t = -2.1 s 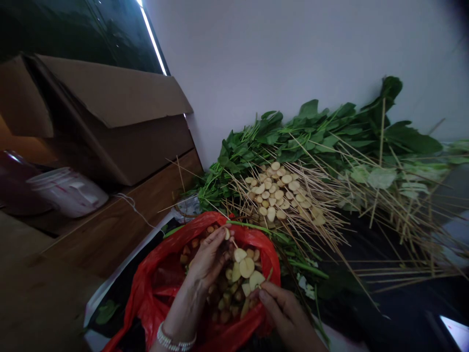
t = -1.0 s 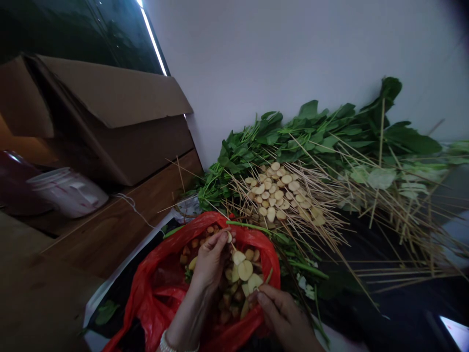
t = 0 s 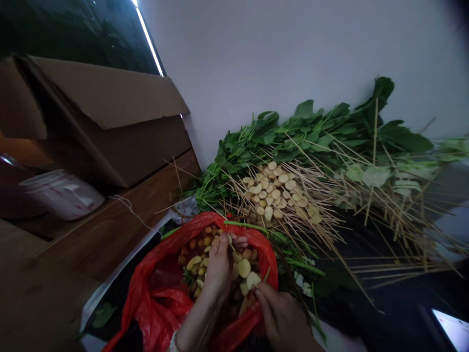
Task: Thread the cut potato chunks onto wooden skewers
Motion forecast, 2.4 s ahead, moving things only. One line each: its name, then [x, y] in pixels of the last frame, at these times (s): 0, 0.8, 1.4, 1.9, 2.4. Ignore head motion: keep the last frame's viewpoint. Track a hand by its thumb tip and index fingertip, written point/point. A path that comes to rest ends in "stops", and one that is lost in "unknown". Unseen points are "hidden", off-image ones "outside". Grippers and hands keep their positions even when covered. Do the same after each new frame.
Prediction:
wooden skewer with potato slices: [247, 273] [246, 274] [250, 265] [246, 263] hidden
small potato slice: [230, 240] [234, 242] [236, 237] [224, 225] hidden
left hand: [228, 232]/[236, 238] [234, 235]/[240, 243] [229, 236]/[248, 240] [245, 243]/[251, 244] [258, 258]/[260, 245]
right hand: [254, 292]/[249, 305] [255, 287]/[247, 306] [258, 282]/[250, 298] [262, 292]/[254, 305] [330, 262]/[319, 250]

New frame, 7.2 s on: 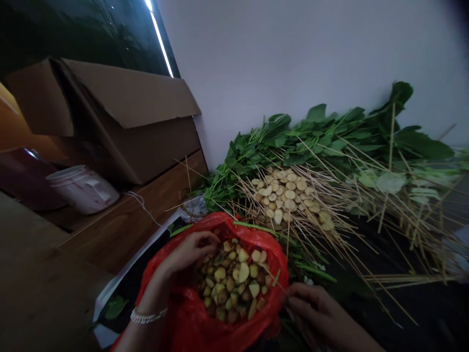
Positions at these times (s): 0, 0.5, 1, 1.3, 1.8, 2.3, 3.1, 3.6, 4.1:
wooden skewer: [276, 281] [274, 274] [264, 285] stops
left hand: [216, 250]/[220, 246] [217, 251]/[221, 250] [205, 247]/[209, 250] [218, 258]/[222, 252] [205, 239]/[210, 236] unknown
right hand: [284, 296]/[281, 312] [278, 283]/[266, 287] [273, 297]/[269, 314] [274, 294]/[270, 310] [273, 294]/[270, 309] stops

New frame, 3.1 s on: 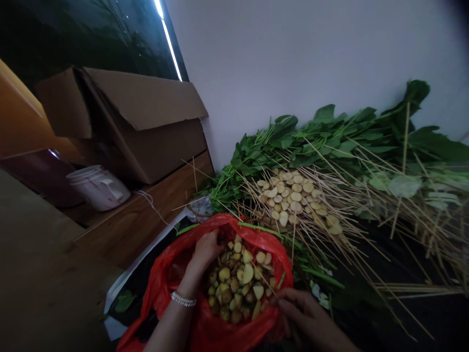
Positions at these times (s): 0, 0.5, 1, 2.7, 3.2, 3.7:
right hand: [276, 297]/[273, 312] [275, 298]/[271, 310] [274, 297]/[273, 312] [280, 304]/[270, 308] [279, 305]/[265, 303] [280, 305]/[266, 302]

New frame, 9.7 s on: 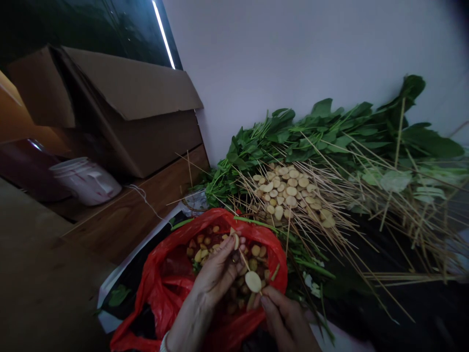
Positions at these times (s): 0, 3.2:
left hand: [237, 241]/[246, 239] [209, 240]/[212, 235]

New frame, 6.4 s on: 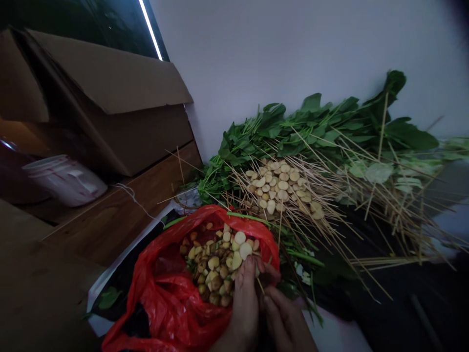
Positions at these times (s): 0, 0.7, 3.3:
small potato slice: [240, 238] [236, 245] [237, 267]
right hand: [264, 297]/[256, 314] [260, 305]/[257, 329] unknown

